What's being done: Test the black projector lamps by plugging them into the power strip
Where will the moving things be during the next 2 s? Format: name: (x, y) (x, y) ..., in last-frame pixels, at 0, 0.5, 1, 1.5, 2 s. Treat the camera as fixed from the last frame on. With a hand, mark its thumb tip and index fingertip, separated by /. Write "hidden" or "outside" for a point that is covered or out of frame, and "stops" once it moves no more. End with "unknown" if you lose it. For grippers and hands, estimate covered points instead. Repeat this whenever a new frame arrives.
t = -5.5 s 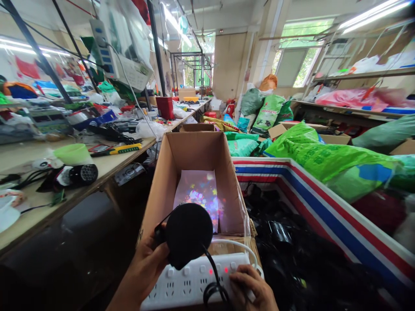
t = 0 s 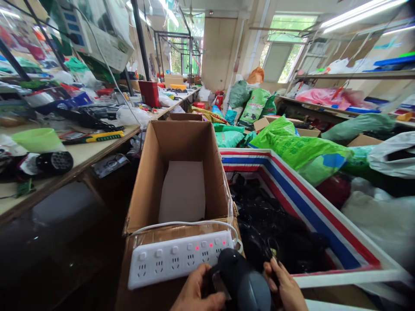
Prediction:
black projector lamp: (243, 280) (223, 267) (184, 246) (173, 244) (172, 239)
left hand: (227, 299)/(226, 281) (200, 283)/(197, 273) unknown
right hand: (268, 257)/(263, 265) (284, 256)/(280, 239) (260, 242)/(271, 239) (231, 257)/(225, 249) (227, 261)/(215, 253)

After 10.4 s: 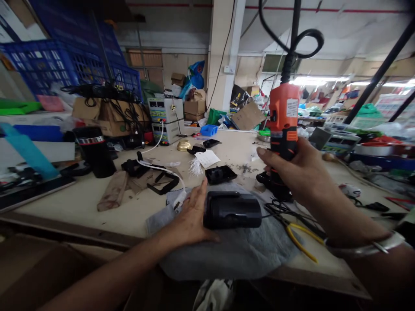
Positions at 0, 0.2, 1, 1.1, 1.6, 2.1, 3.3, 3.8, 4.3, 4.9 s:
black projector lamp: (233, 210) (233, 210) (240, 213) (241, 216) stops
orange electric screwdriver: (283, 134) (307, 127) (307, 134) (304, 132) (289, 118) (280, 117) (281, 114) (274, 125) (268, 129) (282, 117)
left hand: (222, 243)/(205, 180) (213, 233)/(207, 190) (238, 233)/(232, 191) (236, 237)/(233, 196) (234, 242)/(235, 202) (234, 242)/(236, 202) (234, 244)/(237, 203) (224, 225)/(236, 203) (226, 228)/(236, 203) (233, 240)/(234, 201)
right hand: (260, 148)/(273, 144) (274, 146)/(290, 145) (273, 134)/(286, 141) (268, 135)/(281, 140) (260, 112)/(265, 123) (254, 114)/(257, 122) (252, 113)/(256, 122) (252, 109)/(254, 120) (244, 117)/(248, 123) (247, 127)/(252, 132)

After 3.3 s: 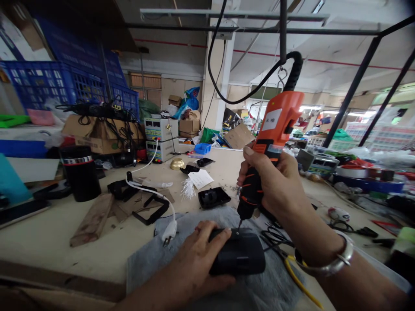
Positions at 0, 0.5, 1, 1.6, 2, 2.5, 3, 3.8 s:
black projector lamp: (236, 253) (237, 249) (237, 248) (236, 252) (237, 269) (235, 267) (237, 274) (238, 277)
orange electric screwdriver: (268, 153) (263, 161) (258, 164) (269, 154) (340, 124) (333, 152) (278, 158) (272, 157)
left hand: (229, 287)/(230, 234) (217, 261)/(230, 234) (220, 264)/(230, 233) (227, 281)/(228, 231) (227, 267)/(221, 232) (227, 276)/(230, 240) (226, 280)/(230, 250) (229, 284)/(235, 252)
right hand: (242, 149)/(246, 156) (242, 146)/(244, 153) (235, 152)/(239, 155) (238, 161)/(243, 165) (288, 135)/(292, 144) (281, 158)/(284, 167) (244, 157)/(252, 162) (240, 163)/(247, 176)

